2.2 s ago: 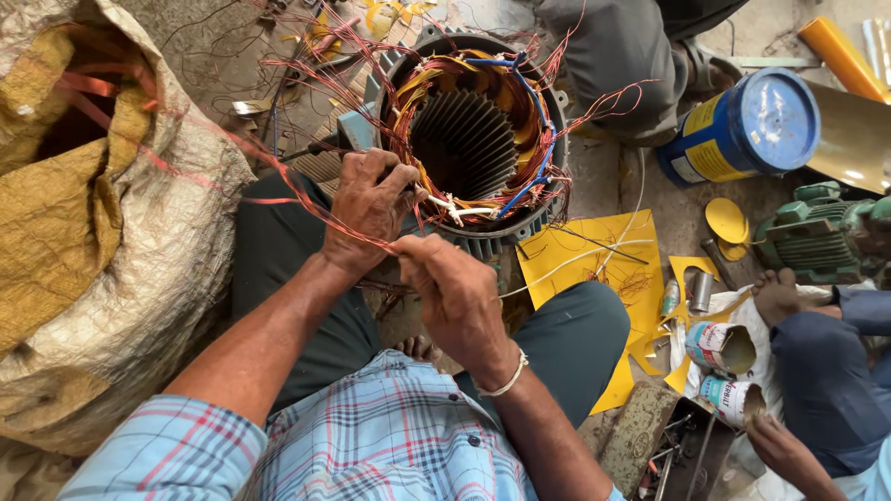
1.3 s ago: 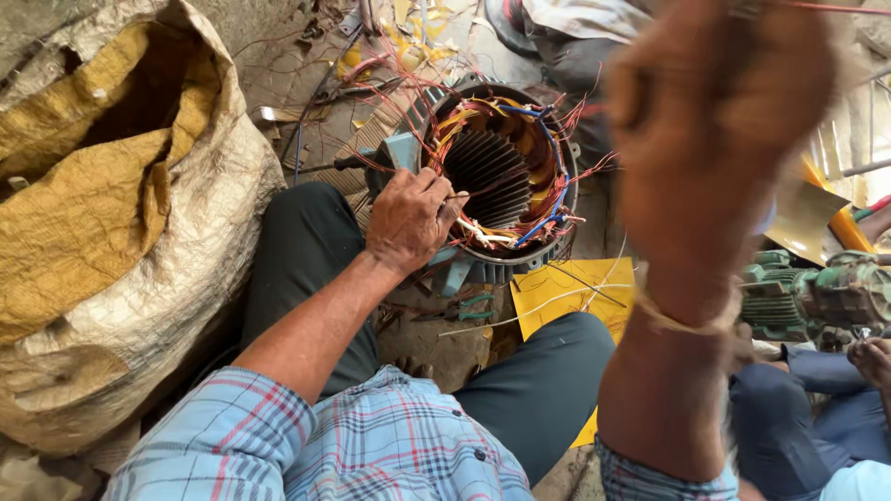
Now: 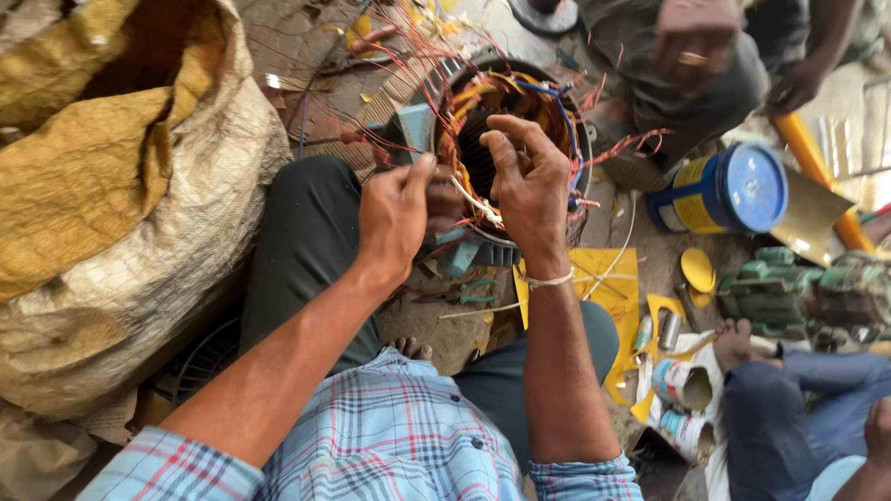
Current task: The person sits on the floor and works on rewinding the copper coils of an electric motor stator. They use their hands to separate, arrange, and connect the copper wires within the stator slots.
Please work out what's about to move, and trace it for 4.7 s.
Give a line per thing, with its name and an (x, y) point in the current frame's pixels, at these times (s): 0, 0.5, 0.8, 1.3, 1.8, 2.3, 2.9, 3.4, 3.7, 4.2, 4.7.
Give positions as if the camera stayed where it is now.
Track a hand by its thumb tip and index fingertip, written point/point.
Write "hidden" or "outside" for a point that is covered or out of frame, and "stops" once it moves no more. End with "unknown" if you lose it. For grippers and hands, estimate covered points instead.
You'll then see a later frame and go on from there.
long bundle of copper wire strands: (383, 145) (283, 185) stops
bundle of copper wire leads: (422, 63) (453, 71) (494, 69) (529, 79) (542, 43) (539, 40) (532, 56) (517, 68) (472, 85) (423, 113) (430, 148)
left hand: (427, 158)/(448, 179) (417, 18)/(445, 17) (502, 64)/(486, 5) (524, 84)/(532, 13) (531, 109)/(540, 35) (527, 105)/(537, 37) (526, 98)/(531, 78) (495, 80)/(503, 76) (457, 79)/(458, 77) (409, 101)/(408, 100) (424, 145)/(421, 147)
right hand: (497, 138)/(496, 124) (487, 128)/(490, 109) (500, 128)/(509, 105) (534, 105)/(543, 84) (537, 60)/(560, 30) (566, 15)/(555, 17) (528, 39)/(522, 32) (532, 55)/(536, 61) (488, 103)/(488, 97) (512, 89)/(506, 88) (486, 109)/(485, 100)

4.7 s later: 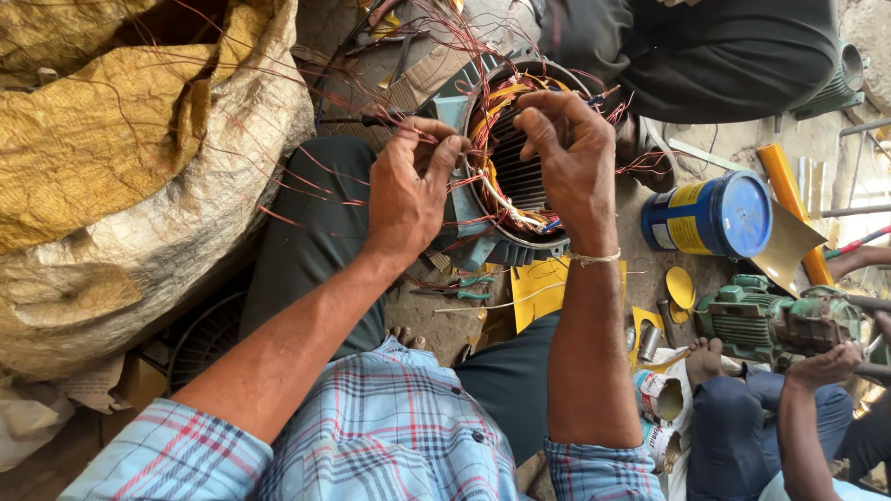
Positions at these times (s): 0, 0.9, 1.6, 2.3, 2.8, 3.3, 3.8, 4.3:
bundle of copper wire leads: (452, 142) (549, 120) (530, 148) (522, 140) (518, 143) (511, 143) (510, 137) (504, 127)
left hand: (458, 138)/(453, 140) (560, 118)/(558, 100) (502, 157)/(514, 128) (515, 142)/(512, 133) (504, 136)/(498, 129) (497, 138)/(493, 132) (513, 149)/(503, 137) (498, 126)/(487, 123)
right hand: (524, 110)/(522, 101) (526, 144)/(532, 135) (569, 135)/(568, 142) (527, 143)/(547, 134) (531, 147)/(543, 135) (528, 142)/(531, 135) (514, 138)/(518, 131) (517, 139)/(515, 135)

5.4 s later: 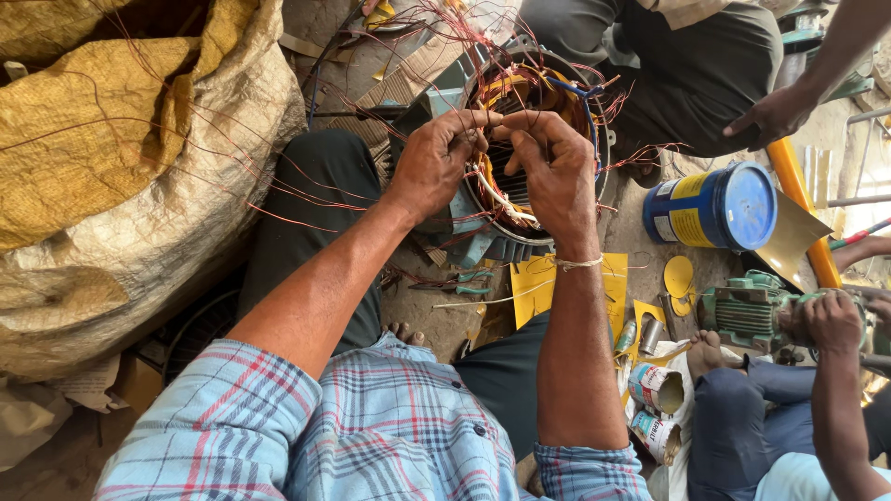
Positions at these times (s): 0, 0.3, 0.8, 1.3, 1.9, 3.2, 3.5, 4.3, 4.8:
bundle of copper wire leads: (497, 125) (492, 137) (492, 139) (503, 126) (488, 149) (493, 140) (538, 102) (574, 98) (585, 38)
left hand: (477, 135)/(496, 123) (474, 132)/(486, 135) (476, 134)/(483, 130) (488, 144)/(488, 135) (450, 179)/(473, 167) (448, 176)/(474, 146) (462, 177)/(475, 134) (559, 117)/(561, 90) (567, 43)/outside
right hand: (516, 133)/(507, 124) (504, 149)/(502, 135) (505, 149)/(510, 141) (524, 115)/(526, 105) (506, 141)/(505, 131) (521, 118)/(520, 119) (593, 56)/(593, 59) (604, 71)/(600, 76) (609, 72)/(604, 76)

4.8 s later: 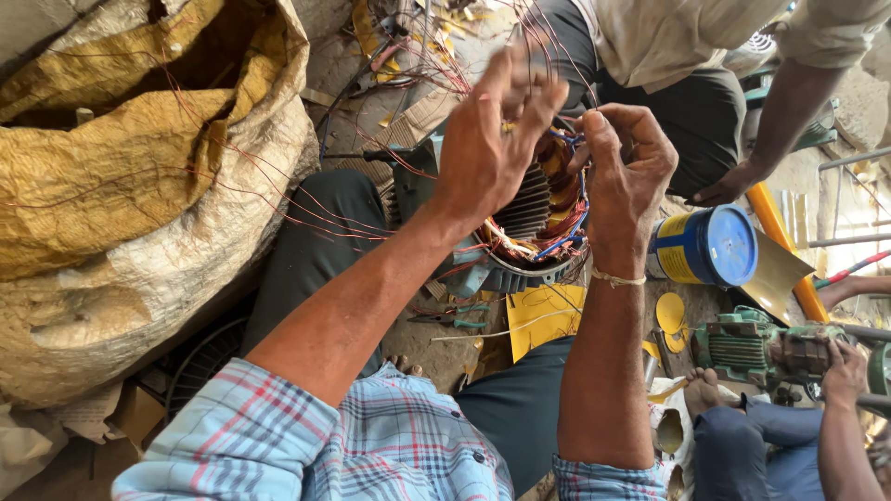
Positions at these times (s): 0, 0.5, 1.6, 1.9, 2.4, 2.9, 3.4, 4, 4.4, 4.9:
bundle of copper wire leads: (571, 86) (564, 58) (562, 65) (565, 71) (558, 68) (553, 78) (509, 97) (460, 86) (477, 163) (453, 137)
left hand: (556, 90)/(543, 50) outside (493, 36)/outside outside/(502, 8) (474, 9)/(478, 18) (461, 25)/(457, 26) (411, 33)/outside (447, 172)/(447, 149) (503, 206)/(490, 164) (491, 147)/(485, 148)
right hand: (592, 114)/(589, 118) (602, 116)/(600, 120) (597, 120)/(594, 123) (599, 118)/(595, 121) (589, 115)/(590, 124) (581, 117)/(585, 105) (553, 134)/(551, 132) (526, 172)/(525, 164) (536, 196)/(531, 190) (573, 208)/(559, 197)

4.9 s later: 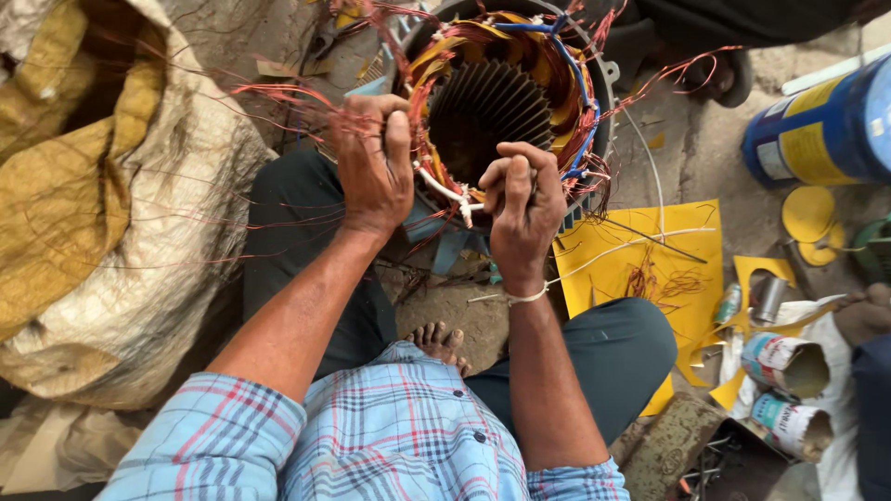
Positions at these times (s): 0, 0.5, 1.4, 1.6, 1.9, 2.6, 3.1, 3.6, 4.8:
bundle of copper wire leads: (355, 118) (341, 111) (348, 106) (340, 108) (346, 108) (419, 129) (470, 111) (485, 112) (450, 136)
left hand: (400, 115)/(405, 114) (399, 113)/(405, 109) (411, 130)/(405, 119) (408, 129)/(399, 113) (409, 131)/(397, 114) (433, 138)/(416, 123) (462, 96)/(453, 99) (475, 118)/(468, 90) (437, 161)/(451, 119)
right hand: (518, 159)/(503, 148) (559, 172)/(525, 164) (476, 168)/(471, 151) (440, 147)/(434, 121) (442, 151)/(437, 120) (450, 154)/(441, 130) (450, 155)/(450, 123) (439, 162)/(453, 115) (442, 151)/(455, 125)

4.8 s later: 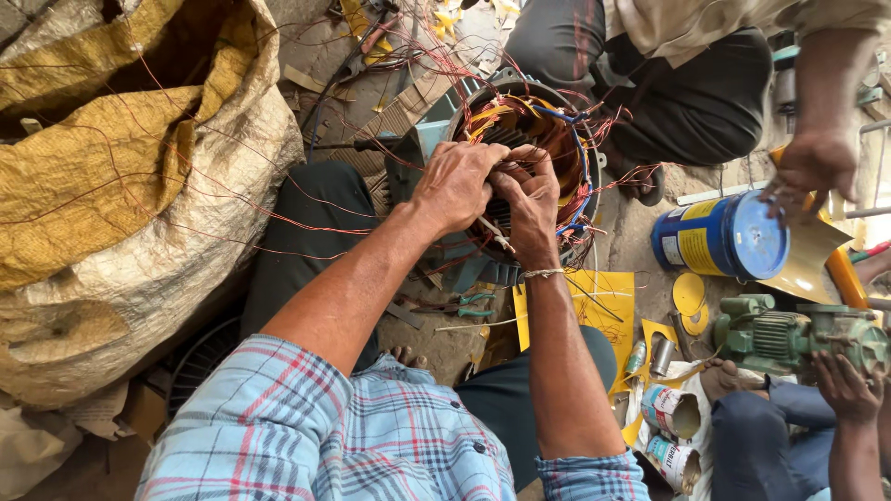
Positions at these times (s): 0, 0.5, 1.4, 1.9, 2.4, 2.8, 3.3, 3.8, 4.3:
bundle of copper wire leads: (504, 164) (519, 181) (504, 164) stops
left hand: (484, 183)/(506, 150) (482, 186)/(505, 163) (503, 158)/(496, 159) stops
right hand: (495, 175)/(510, 156) (552, 175)/(561, 169) (520, 176)/(523, 158) (523, 176)/(524, 161) (526, 175)/(523, 163) (526, 175)/(524, 164) (527, 175)/(524, 163) stops

